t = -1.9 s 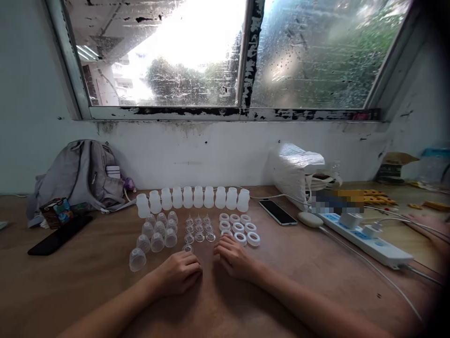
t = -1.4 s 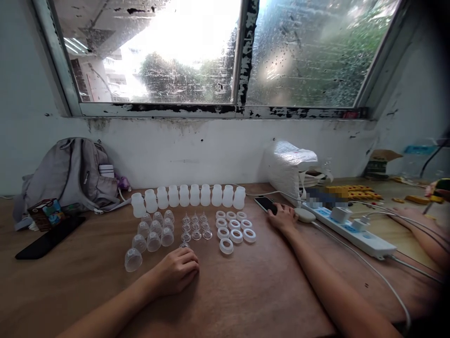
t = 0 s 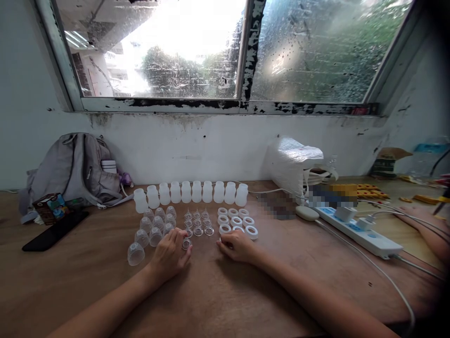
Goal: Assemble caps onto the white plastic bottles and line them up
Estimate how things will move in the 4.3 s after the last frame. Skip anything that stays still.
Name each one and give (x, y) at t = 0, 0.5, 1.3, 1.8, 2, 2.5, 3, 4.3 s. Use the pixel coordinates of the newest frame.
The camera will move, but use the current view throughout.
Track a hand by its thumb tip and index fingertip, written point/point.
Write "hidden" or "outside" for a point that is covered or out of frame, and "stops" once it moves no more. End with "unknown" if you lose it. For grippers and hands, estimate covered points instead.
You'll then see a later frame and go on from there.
white screw ring: (223, 243) (215, 244) (200, 249) (199, 252) (200, 251) (203, 251) (209, 242) (211, 248)
clear silicone nipple: (186, 244) (193, 246) (198, 248) (199, 252) (200, 251) (202, 251) (206, 244) (205, 246)
left hand: (188, 246)/(189, 239) (192, 250)/(197, 242) (199, 260)/(201, 238) (199, 259)/(202, 248) (198, 261)/(201, 258) (198, 258)/(205, 244) (208, 260)/(212, 235) (203, 244)/(200, 230)
right hand: (220, 244)/(229, 253) (216, 255)/(212, 237) (209, 258)/(204, 252) (208, 262)/(206, 254) (209, 261)/(207, 254) (209, 257)/(204, 246) (214, 242)/(215, 240) (211, 245)/(212, 243)

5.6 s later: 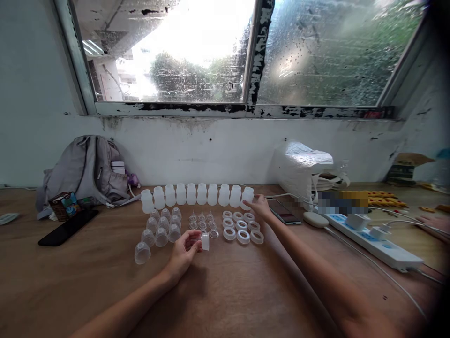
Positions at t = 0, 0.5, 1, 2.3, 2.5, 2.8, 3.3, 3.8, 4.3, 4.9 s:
white plastic bottle: (247, 198) (241, 198) (223, 240) (225, 250) (227, 251) (226, 256) (229, 258) (225, 254) (226, 248) (232, 237)
clear dome cap: (174, 234) (174, 234) (174, 234) (174, 234) (174, 234) (174, 234) (174, 234) (174, 234) (175, 234) (190, 225)
white screw ring: (205, 241) (205, 241) (202, 239) (205, 248) (208, 249) (206, 255) (208, 258) (205, 254) (207, 244) (214, 230)
clear silicone nipple: (200, 241) (198, 241) (196, 239) (200, 247) (201, 248) (200, 253) (201, 257) (201, 249) (200, 243) (207, 228)
left hand: (203, 241)/(202, 234) (202, 239)/(203, 238) (198, 233)/(199, 240) (205, 244)/(205, 241) (210, 258)/(207, 244) (210, 259)/(209, 238) (214, 260)/(217, 254) (208, 257)/(207, 249) (172, 229)/(183, 223) (185, 222)/(187, 221)
right hand: (244, 201)/(255, 195) (240, 204)/(245, 198) (224, 248)/(222, 230) (225, 256)/(222, 242) (226, 242)/(226, 247) (227, 259)/(225, 246) (231, 252)/(229, 250) (227, 241)/(226, 250) (230, 236)/(228, 243) (237, 228)/(234, 235)

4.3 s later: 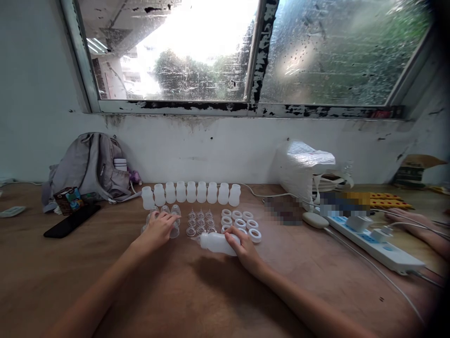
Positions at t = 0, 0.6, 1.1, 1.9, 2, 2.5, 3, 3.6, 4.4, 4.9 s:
white plastic bottle: (221, 244) (228, 234) (226, 243) (224, 262) (224, 265) (212, 247) (251, 193) stops
clear dome cap: (173, 230) (187, 221) (199, 240) (194, 260) (193, 263) (191, 235) (256, 180) (253, 184) stops
white screw ring: (203, 240) (211, 226) (206, 241) (202, 260) (201, 262) (197, 237) (255, 184) (252, 188) stops
white screw ring: (226, 229) (226, 229) (226, 229) (226, 229) (226, 229) (226, 229) (226, 229) (226, 229) (226, 230) (210, 245)
clear silicone nipple: (197, 238) (204, 224) (200, 240) (195, 259) (195, 262) (193, 235) (256, 180) (253, 184) stops
clear silicone nipple: (191, 231) (191, 231) (191, 231) (191, 231) (191, 231) (191, 231) (191, 231) (189, 229) (205, 237) (204, 242)
left hand: (171, 225)/(181, 219) (183, 219)/(185, 218) (194, 234)/(192, 243) (193, 255)/(195, 257) (194, 257)/(195, 259) (192, 230)/(191, 231) (186, 227)/(193, 231) (192, 233)/(193, 235) (201, 255)/(213, 243) (202, 260)/(205, 263)
right hand: (227, 234)/(225, 240) (234, 226)/(231, 232) (232, 235)/(227, 238) (234, 269)/(224, 254) (233, 272)/(224, 255) (215, 264)/(210, 243) (247, 197)/(251, 193) (252, 199)/(259, 193) (226, 234)/(226, 226) (219, 254)/(212, 242)

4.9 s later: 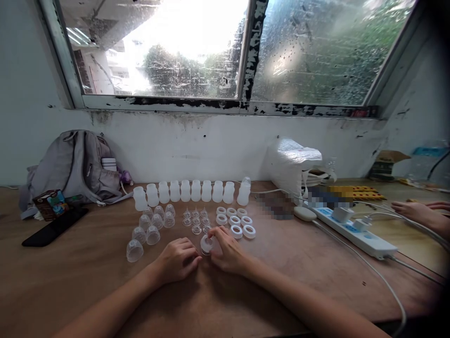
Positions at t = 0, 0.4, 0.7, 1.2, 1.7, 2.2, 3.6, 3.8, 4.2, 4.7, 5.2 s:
white plastic bottle: (229, 192) (229, 192) (229, 192) (229, 192) (229, 192) (229, 192) hidden (231, 188) (216, 227) (216, 234) (217, 234)
white screw ring: (207, 244) (206, 247) (201, 249) (197, 254) (195, 252) (190, 244) (195, 253) (198, 251) (192, 229) (196, 233) (197, 233)
clear silicone nipple: (201, 241) (200, 246) (200, 249) (197, 256) (200, 249) (196, 245) (194, 252) (197, 249) (186, 231) (189, 234) (190, 234)
left hand: (200, 259)/(202, 261) (198, 256)/(195, 260) (206, 273)/(206, 240) (204, 262)/(203, 247) (199, 259)/(198, 245) (193, 252)/(199, 240) (198, 257)/(196, 250) (197, 252)/(198, 245) (190, 231)/(189, 230) (191, 232)/(191, 238) (193, 239)/(191, 233)
right hand: (216, 251)/(209, 240) (208, 249)/(206, 241) (206, 249)/(208, 252) (205, 253)/(203, 255) (208, 247)/(207, 250) (212, 242)/(210, 245) unknown

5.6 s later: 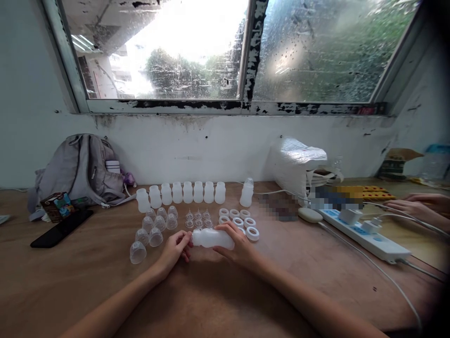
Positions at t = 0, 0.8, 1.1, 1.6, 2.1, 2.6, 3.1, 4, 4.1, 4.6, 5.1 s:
white plastic bottle: (217, 238) (216, 247) (217, 251) (222, 248) (226, 236) (229, 231) (226, 243) (227, 249) (226, 248) (225, 254) (203, 247)
clear dome cap: (155, 238) (155, 238) (155, 238) (155, 238) (159, 236) (186, 225) (195, 242) (196, 249) (196, 249) (194, 253) (190, 228)
white screw ring: (196, 238) (196, 245) (197, 249) (202, 249) (207, 230) (211, 227) (206, 241) (206, 249) (205, 249) (204, 253) (193, 233)
clear silicone nipple: (191, 238) (190, 245) (190, 250) (194, 249) (200, 229) (203, 226) (198, 241) (198, 249) (198, 249) (196, 253) (191, 228)
left hand: (191, 231)/(193, 241) (197, 243)/(200, 242) (199, 252)/(198, 247) (203, 258)/(202, 244) (169, 240)/(166, 225) (185, 231)/(188, 218) (196, 250)/(197, 234) (200, 258)/(199, 242) (199, 259)/(200, 243) (200, 262)/(199, 246) (190, 238)/(186, 219)
right hand: (217, 248)/(215, 231) (217, 253)/(214, 237) (217, 245)/(218, 245) (220, 233)/(219, 242) (228, 221)/(224, 229) (233, 219)/(231, 228) (230, 228)/(232, 239) (237, 235)/(231, 244) (236, 235)/(230, 245) (234, 240)/(227, 247) (211, 259)/(206, 240)

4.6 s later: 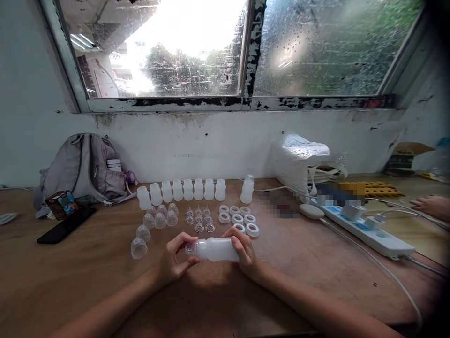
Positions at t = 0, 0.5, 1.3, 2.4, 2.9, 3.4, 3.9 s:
white plastic bottle: (222, 250) (201, 243) (203, 243) (234, 191) stops
clear dome cap: (193, 249) (188, 224) (202, 222) (237, 179) stops
white screw ring: (202, 249) (191, 229) (203, 227) (235, 183) stops
clear silicone nipple: (194, 249) (189, 224) (203, 221) (237, 179) stops
left hand: (198, 258)/(197, 242) (188, 234)/(184, 216) (200, 258)/(203, 240) (198, 255)/(202, 242) (197, 254)/(201, 241) (198, 256)/(200, 244) (198, 255)/(201, 246)
right hand: (232, 236)/(225, 243) (209, 254)/(204, 236) (205, 229)/(202, 214) (236, 179)/(238, 174) stops

